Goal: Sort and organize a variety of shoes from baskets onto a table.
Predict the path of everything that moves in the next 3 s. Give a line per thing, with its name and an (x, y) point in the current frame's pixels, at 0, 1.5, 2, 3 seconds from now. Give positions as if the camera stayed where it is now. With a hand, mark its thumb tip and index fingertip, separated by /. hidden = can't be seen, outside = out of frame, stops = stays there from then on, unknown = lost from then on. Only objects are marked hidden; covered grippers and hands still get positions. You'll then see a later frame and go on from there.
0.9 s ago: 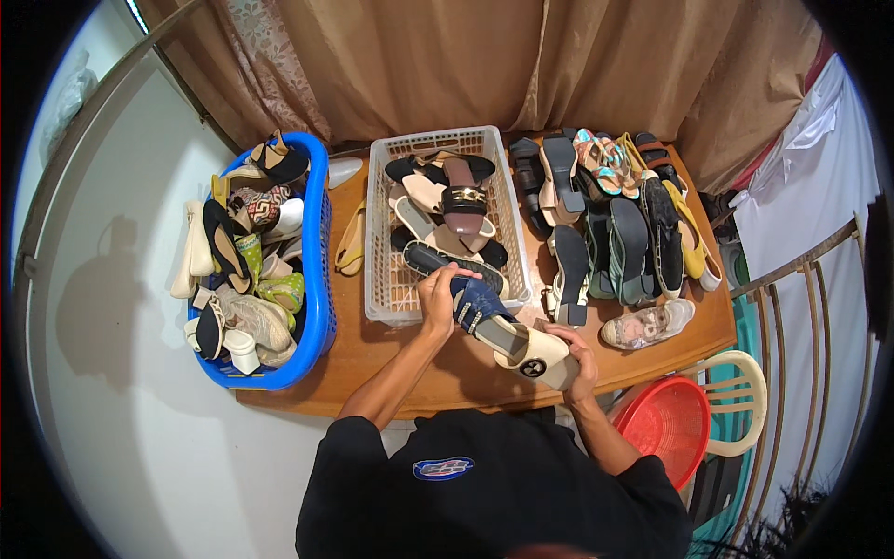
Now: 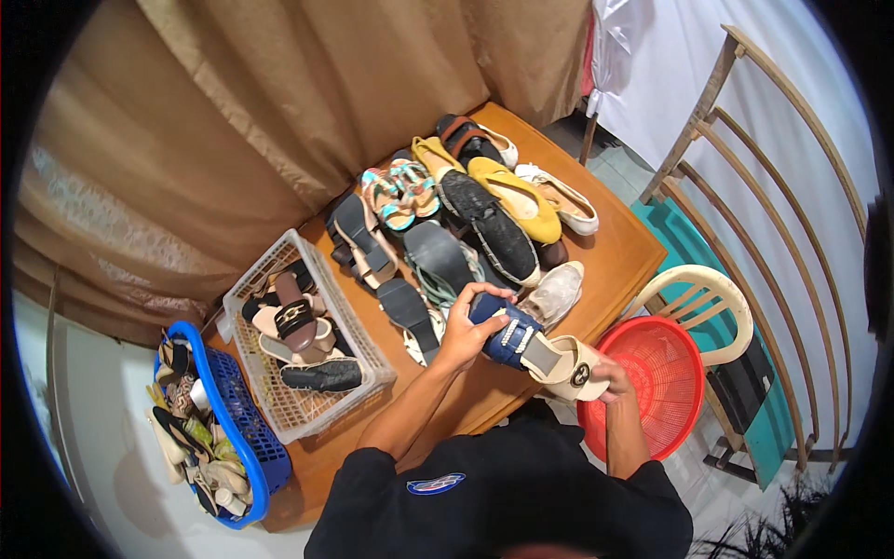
navy blue slide sandal: (508, 334) (533, 172) (537, 168) hidden
cream slide sandal with black emblem: (574, 369) (573, 192) (570, 195) (517, 221)
left hand: (508, 321)/(500, 294) (540, 187)/(532, 165) (536, 187)/(531, 168) (277, 350)/(277, 344)
right hand: (595, 372)/(562, 346) (590, 195)/(579, 193) (576, 186)/(578, 172) (356, 299)/(346, 288)

